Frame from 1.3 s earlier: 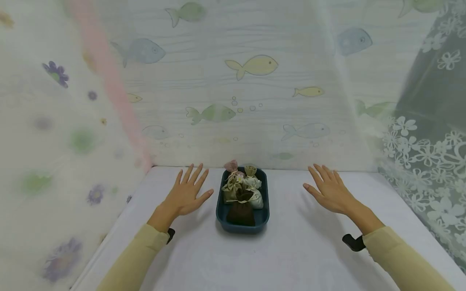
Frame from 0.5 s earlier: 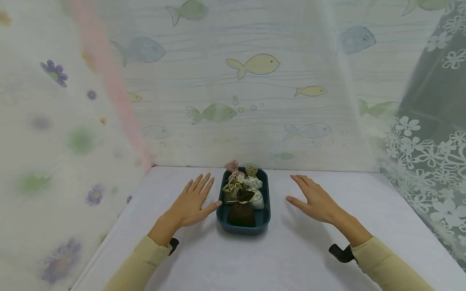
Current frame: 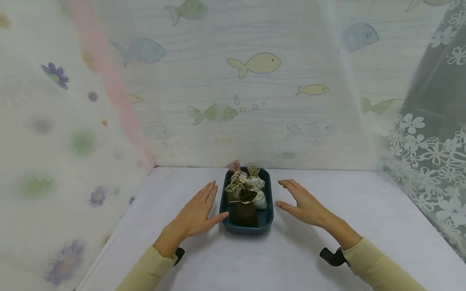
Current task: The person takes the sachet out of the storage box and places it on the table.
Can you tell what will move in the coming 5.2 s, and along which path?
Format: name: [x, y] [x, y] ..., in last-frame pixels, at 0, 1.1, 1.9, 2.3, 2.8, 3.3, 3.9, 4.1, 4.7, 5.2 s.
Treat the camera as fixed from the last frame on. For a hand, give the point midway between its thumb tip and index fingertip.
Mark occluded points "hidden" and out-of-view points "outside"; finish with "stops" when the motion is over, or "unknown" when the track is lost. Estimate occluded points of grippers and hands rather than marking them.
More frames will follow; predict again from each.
dark brown sachet: [244, 213] [244, 213] [245, 212] [255, 200] [274, 186] [298, 178] [314, 177] [318, 177] [321, 183] [325, 181]
left hand: [220, 199] [228, 208] stops
right hand: [274, 191] [251, 197] [243, 204] [252, 189] [274, 178] [300, 170] [316, 168] [320, 169] [323, 175] [333, 180]

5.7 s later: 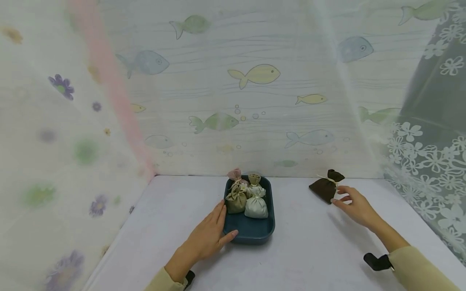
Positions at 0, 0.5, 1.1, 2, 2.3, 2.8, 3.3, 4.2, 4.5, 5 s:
white sachet: [256, 206] [256, 206] [256, 206] [256, 206] [256, 206] [256, 206] [258, 208] [258, 207] [261, 204] [270, 204]
right hand: [331, 194] [309, 197] [286, 200] [267, 198] [262, 198] [255, 196] [253, 205] [253, 202] [257, 200] [267, 199]

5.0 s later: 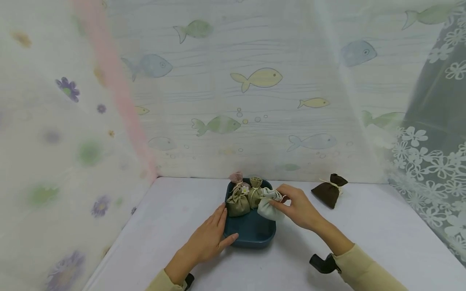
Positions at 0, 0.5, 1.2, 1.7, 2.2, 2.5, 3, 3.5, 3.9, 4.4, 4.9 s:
white sachet: [269, 207] [285, 202] [297, 193] stops
right hand: [268, 202] [284, 197] [298, 188] [300, 186] [298, 187] [298, 186] [307, 190] [309, 194] [303, 196] [283, 198] [259, 199]

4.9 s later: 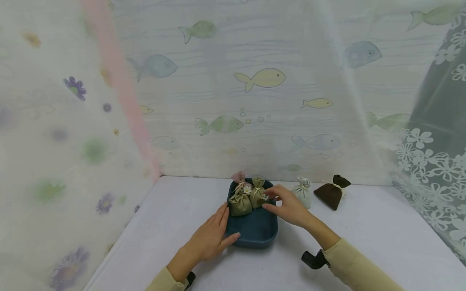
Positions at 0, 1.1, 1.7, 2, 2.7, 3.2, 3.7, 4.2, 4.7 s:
plain khaki sachet: [240, 205] [238, 205] [239, 207] [241, 209] [244, 209] [257, 208] [278, 207] [297, 209] [314, 210]
right hand: [261, 199] [242, 198] [241, 205] [241, 204] [246, 198] [260, 199] [280, 198] [300, 199] [316, 202]

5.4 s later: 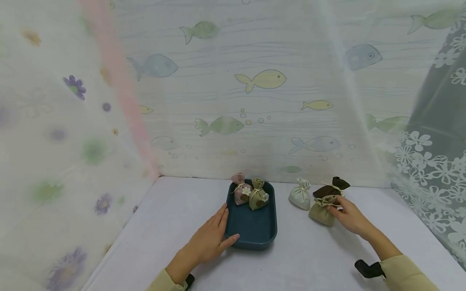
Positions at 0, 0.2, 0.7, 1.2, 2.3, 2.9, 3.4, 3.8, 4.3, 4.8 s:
right hand: [324, 205] [323, 206] [330, 210] [328, 215] [275, 193] [265, 189] [258, 189] [260, 195] [259, 195] [264, 191]

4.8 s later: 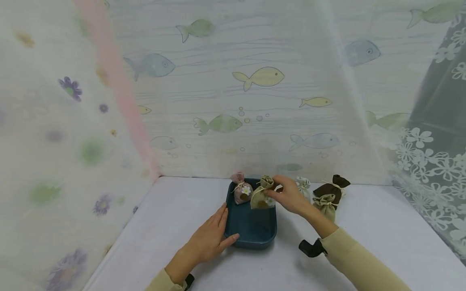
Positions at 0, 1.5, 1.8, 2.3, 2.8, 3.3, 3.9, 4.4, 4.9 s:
olive sachet with flower decoration: [262, 196] [296, 218] [295, 218] [297, 221] [297, 221] [297, 221] [297, 221] [297, 221] hidden
right hand: [263, 190] [297, 210] [298, 211] [302, 208] [297, 206] [284, 196] [267, 183] [258, 178] [250, 182]

